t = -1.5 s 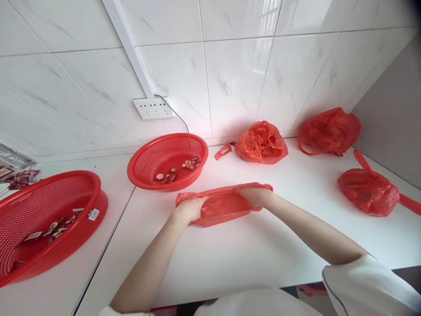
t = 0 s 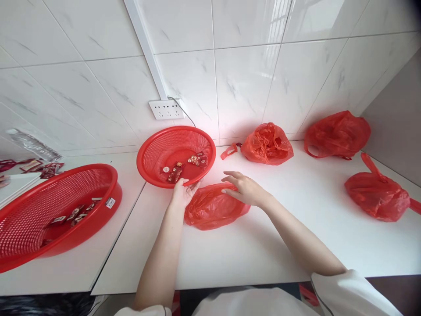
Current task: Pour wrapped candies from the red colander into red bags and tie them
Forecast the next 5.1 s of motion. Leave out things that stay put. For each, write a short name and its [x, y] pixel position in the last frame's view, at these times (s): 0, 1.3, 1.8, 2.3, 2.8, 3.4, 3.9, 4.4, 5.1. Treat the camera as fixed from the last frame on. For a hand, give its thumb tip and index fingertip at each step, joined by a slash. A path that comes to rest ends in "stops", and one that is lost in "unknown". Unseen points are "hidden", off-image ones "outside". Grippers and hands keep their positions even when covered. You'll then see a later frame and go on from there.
red plastic colander: [176, 156] [205, 140] [215, 140] [210, 141] [200, 143] [202, 140] [221, 143] [208, 143] [195, 144]
bunch of red and gold wrapped candies: [184, 167] [208, 171] [213, 173] [210, 173] [205, 175] [204, 173] [216, 175] [217, 168] [212, 172]
left hand: [188, 179]/[192, 176] [202, 189]/[204, 186] [206, 191]/[209, 187] [205, 190]/[208, 187] [203, 188]/[208, 185] [203, 189]/[208, 185] [211, 193]/[216, 187] [206, 189]/[209, 185] [199, 187]/[204, 185]
right hand: [224, 191]/[221, 182] [223, 188]/[221, 190] [226, 174]/[223, 165] [224, 176]/[220, 176] [221, 187]/[218, 191] [221, 179]/[216, 180] [225, 166]/[223, 163] [225, 163]/[224, 161] [222, 169]/[217, 173]

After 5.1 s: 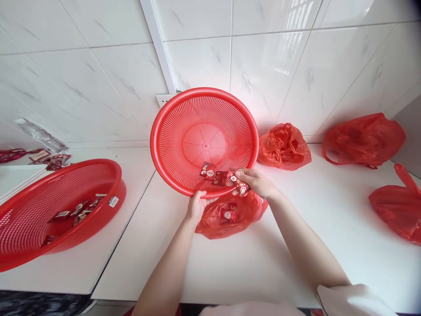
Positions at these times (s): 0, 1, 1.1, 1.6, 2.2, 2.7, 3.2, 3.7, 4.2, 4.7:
red plastic colander: [205, 143] [225, 148] [220, 147] [212, 146] [196, 143] [239, 147] [220, 149] [197, 140] [242, 146] [198, 138]
bunch of red and gold wrapped candies: [227, 180] [221, 187] [222, 186] [232, 182] [225, 201] [224, 209] stops
left hand: [207, 191]/[212, 189] [213, 196]/[216, 192] [212, 195]/[216, 192] [209, 192]/[211, 189] [201, 189]/[202, 186] [222, 200]/[225, 196] [212, 193]/[216, 189] [202, 189]/[200, 182] [216, 199]/[218, 195] [200, 190]/[199, 187]
right hand: [234, 174]/[227, 177] [228, 202]/[221, 189] [231, 192]/[226, 192] [234, 182]/[234, 187] [233, 194]/[233, 196] [229, 181]/[225, 176] [226, 197]/[221, 188] [236, 196]/[225, 197] [227, 193]/[224, 189] [228, 196]/[219, 191]

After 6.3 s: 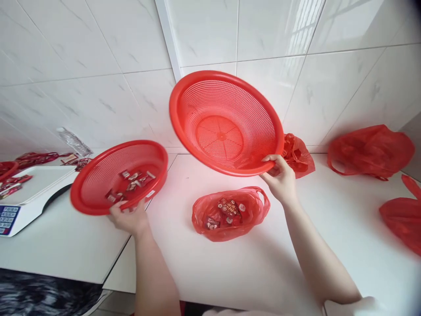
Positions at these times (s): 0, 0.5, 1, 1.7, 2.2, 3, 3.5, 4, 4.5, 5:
red plastic colander: [226, 125] [69, 247] [62, 233] [99, 205] stops
red colander with white label: [120, 176] [159, 171] [188, 166] [189, 162] stops
red plastic bag: [229, 213] [229, 213] [229, 213] [229, 213] [231, 216] [264, 220] [246, 210] [232, 190] [238, 198] [241, 193]
bunch of red and white wrapped candies: [132, 183] [162, 178] [186, 173] [188, 170] stops
right hand: [257, 170]/[265, 162] [170, 242]/[170, 223] [126, 234]/[128, 219] [146, 261]/[135, 251] [264, 197]/[266, 196] [234, 177]/[227, 178] [247, 183]/[242, 175] [250, 198]/[250, 194] [236, 195]/[228, 166] [244, 171]/[243, 177]

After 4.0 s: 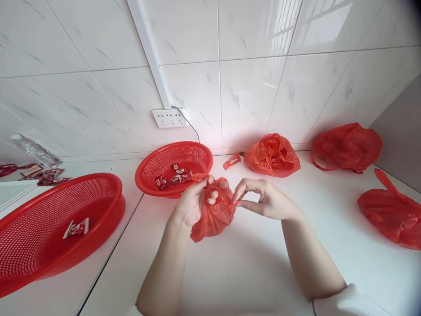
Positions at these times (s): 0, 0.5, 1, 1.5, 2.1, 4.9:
red plastic bag: [214, 211] [223, 217] [225, 216] [232, 209] [239, 211] outside
left hand: [211, 178]/[210, 185] [213, 184]/[215, 190] [216, 188]/[221, 200] [203, 185]/[201, 202] [202, 191]/[207, 194] [209, 187]/[211, 191]
right hand: [238, 208]/[238, 204] [224, 204]/[215, 173] [231, 179]/[231, 184] [271, 155]/[266, 180] [262, 166]/[267, 178] [281, 150]/[278, 152]

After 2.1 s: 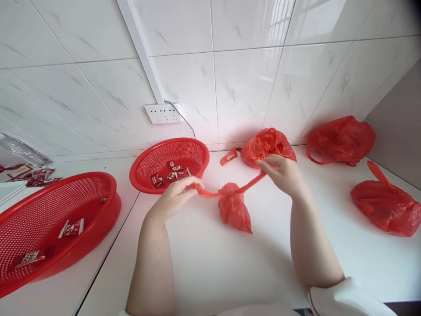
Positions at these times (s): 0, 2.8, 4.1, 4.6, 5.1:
red plastic bag: [234, 207] outside stops
red plastic bag: hidden [274, 145] [234, 180] [232, 213] [224, 215]
left hand: [198, 188]/[203, 190] [205, 183]/[207, 188] [185, 167]/[183, 171] [198, 187]/[200, 180] [223, 204]/[212, 209]
right hand: [258, 161]/[263, 173] [277, 144]/[274, 147] [256, 191]/[252, 177] [257, 204]/[263, 206] [252, 216]/[250, 194]

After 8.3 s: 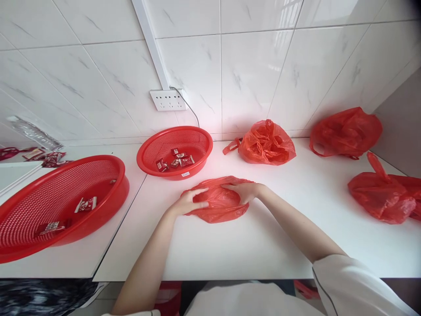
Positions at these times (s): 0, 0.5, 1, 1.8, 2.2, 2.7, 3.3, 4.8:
red colander with white label: [175, 152] [176, 151] [203, 136] [208, 138] [185, 136] [184, 134] [208, 133] [191, 136]
bunch of red and white wrapped candies: [175, 161] [175, 157] [198, 146] [212, 168] [198, 164] [198, 162] [210, 166] [204, 166]
left hand: [210, 203]/[209, 188] [183, 173]/[188, 171] [202, 185]/[203, 180] [207, 185]/[208, 179] [196, 181]/[196, 176] [196, 181]/[194, 176] [206, 186]/[207, 179] [199, 182]/[199, 179]
right hand: [239, 206]/[221, 185] [224, 200]/[212, 188] [227, 178]/[219, 168] [216, 192]/[206, 181] [221, 186]/[216, 187] [234, 191]/[232, 187] [216, 178]/[212, 165] [220, 178]/[214, 179]

